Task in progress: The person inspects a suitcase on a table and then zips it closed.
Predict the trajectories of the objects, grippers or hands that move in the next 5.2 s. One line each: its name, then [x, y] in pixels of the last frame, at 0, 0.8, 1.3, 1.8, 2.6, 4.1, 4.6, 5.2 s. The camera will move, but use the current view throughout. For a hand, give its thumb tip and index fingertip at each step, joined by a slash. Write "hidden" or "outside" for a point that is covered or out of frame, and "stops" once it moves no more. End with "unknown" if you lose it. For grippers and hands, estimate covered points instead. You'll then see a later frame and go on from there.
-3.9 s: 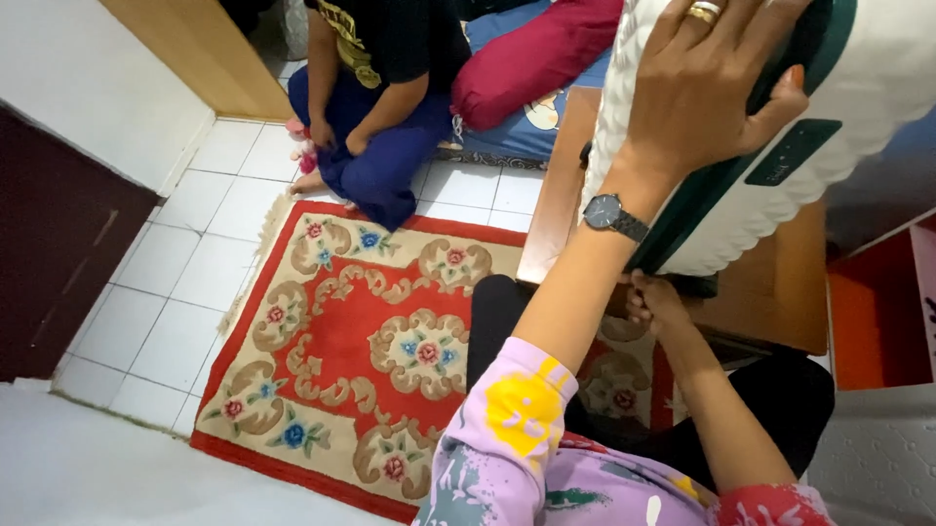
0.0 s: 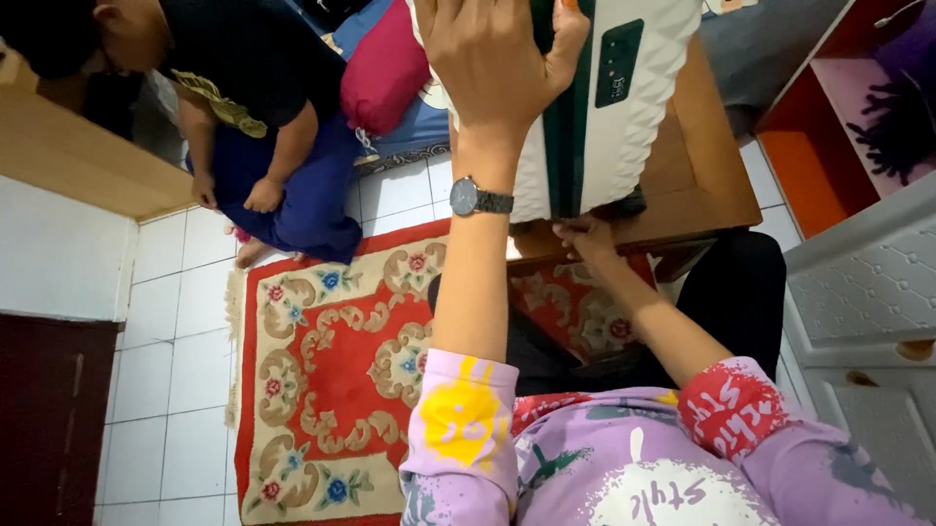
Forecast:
right hand: [553, 226]/[562, 224] [560, 223]/[554, 229] [562, 180]/[553, 196] [559, 139]/[546, 161] [559, 139]/[543, 151] [563, 218]/[554, 229] [561, 228]/[554, 234] [559, 223]/[560, 227]

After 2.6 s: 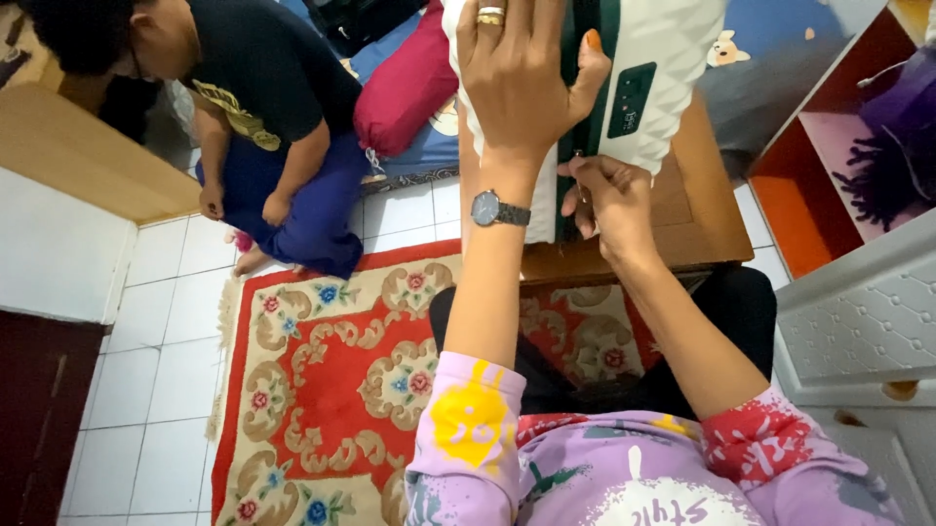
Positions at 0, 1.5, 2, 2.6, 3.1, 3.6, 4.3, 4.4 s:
white suitcase with green trim: [582, 108] [585, 107] [584, 112] [584, 110] [581, 94] [570, 86] [566, 39] [573, 31]
left hand: [589, 33]/outside [591, 31]/outside [588, 38]/outside [591, 32]/outside [589, 31]/outside [583, 38]/outside [545, 0]/outside outside
right hand: [580, 161]/[563, 171] [571, 240]/[563, 250] [568, 250]/[561, 255] [566, 245]/[566, 250] [631, 125]/[617, 119] outside outside outside

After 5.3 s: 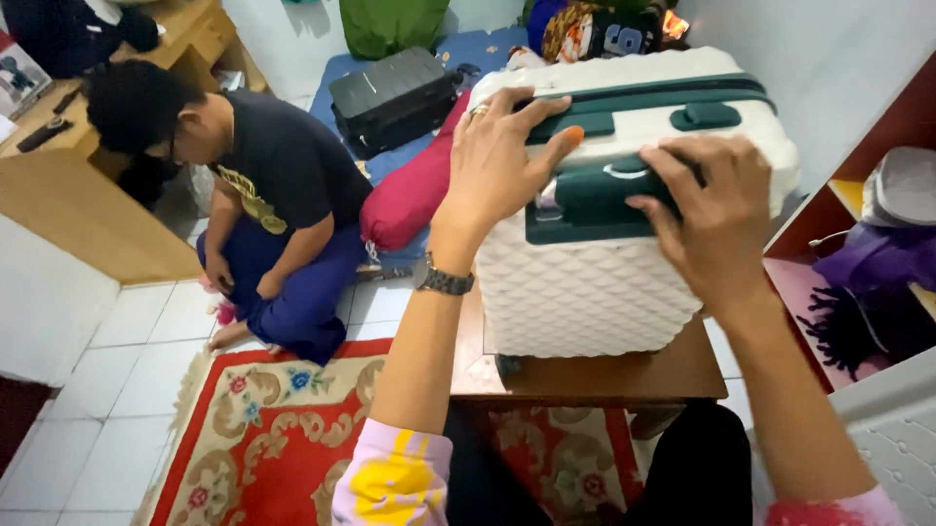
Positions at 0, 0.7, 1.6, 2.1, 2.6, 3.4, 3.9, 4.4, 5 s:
white suitcase with green trim: [607, 212] [583, 229] [595, 223] [603, 222] [604, 222] [597, 223] stops
left hand: [577, 136]/[563, 100] [556, 136]/[548, 109] [553, 126]/[539, 110] [554, 126]/[553, 109] [554, 130]/[562, 117] [533, 126]/[550, 115] [578, 124]/[547, 116] [562, 138]/[545, 116] [476, 77]/[506, 69]
right hand: [631, 202]/[646, 154] [607, 195]/[640, 159] [689, 120]/[691, 92] [690, 122]/[684, 95] [709, 131]/[694, 96] [682, 141]/[667, 116] [722, 131]/[690, 102] [678, 147]/[671, 119] [681, 115]/[689, 112]

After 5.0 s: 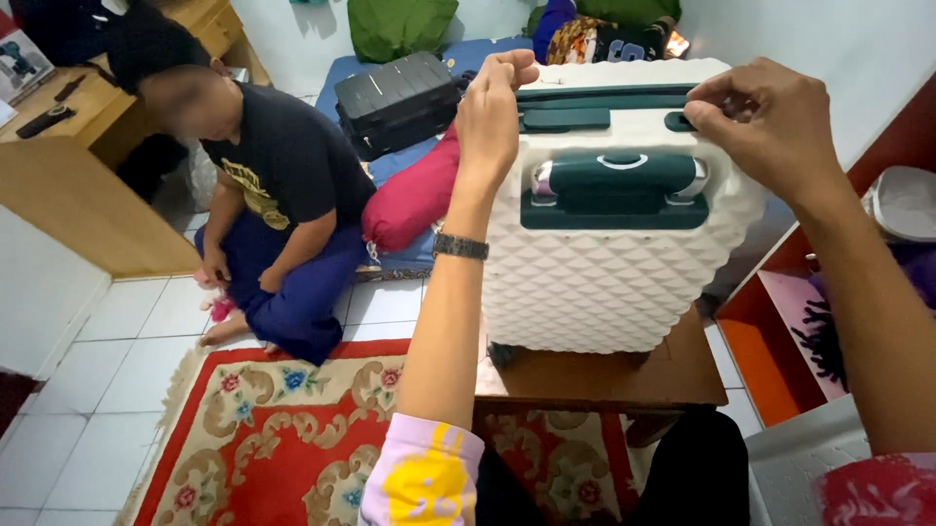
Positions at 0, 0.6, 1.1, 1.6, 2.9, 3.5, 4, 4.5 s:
left hand: [498, 61]/[526, 56] [537, 102]/[536, 81] [548, 99]/[547, 101] [507, 93]/[523, 86] [539, 131]/[526, 89] [572, 170]/[575, 129] [571, 170]/[570, 127] [582, 169]/[566, 126]
right hand: [693, 107]/[700, 105] [715, 127]/[708, 104] [699, 123]/[703, 102] [702, 121]/[710, 99] [688, 115]/[683, 105] [644, 183]/[685, 120] [665, 169]/[684, 110] [638, 180]/[672, 110]

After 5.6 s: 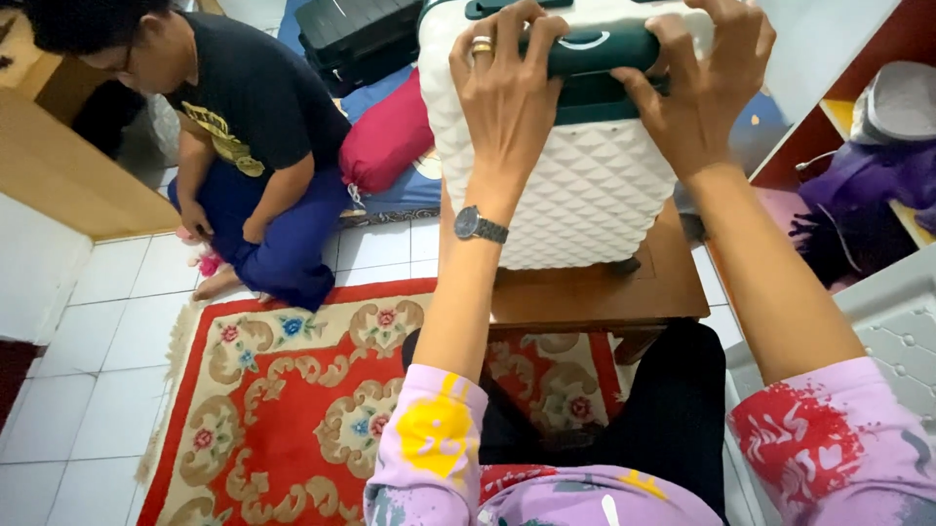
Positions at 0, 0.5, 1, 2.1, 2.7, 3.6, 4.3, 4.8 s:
white suitcase with green trim: [567, 120] [563, 126] [559, 131] [565, 123] [564, 126] [568, 112] [564, 115] [572, 95]

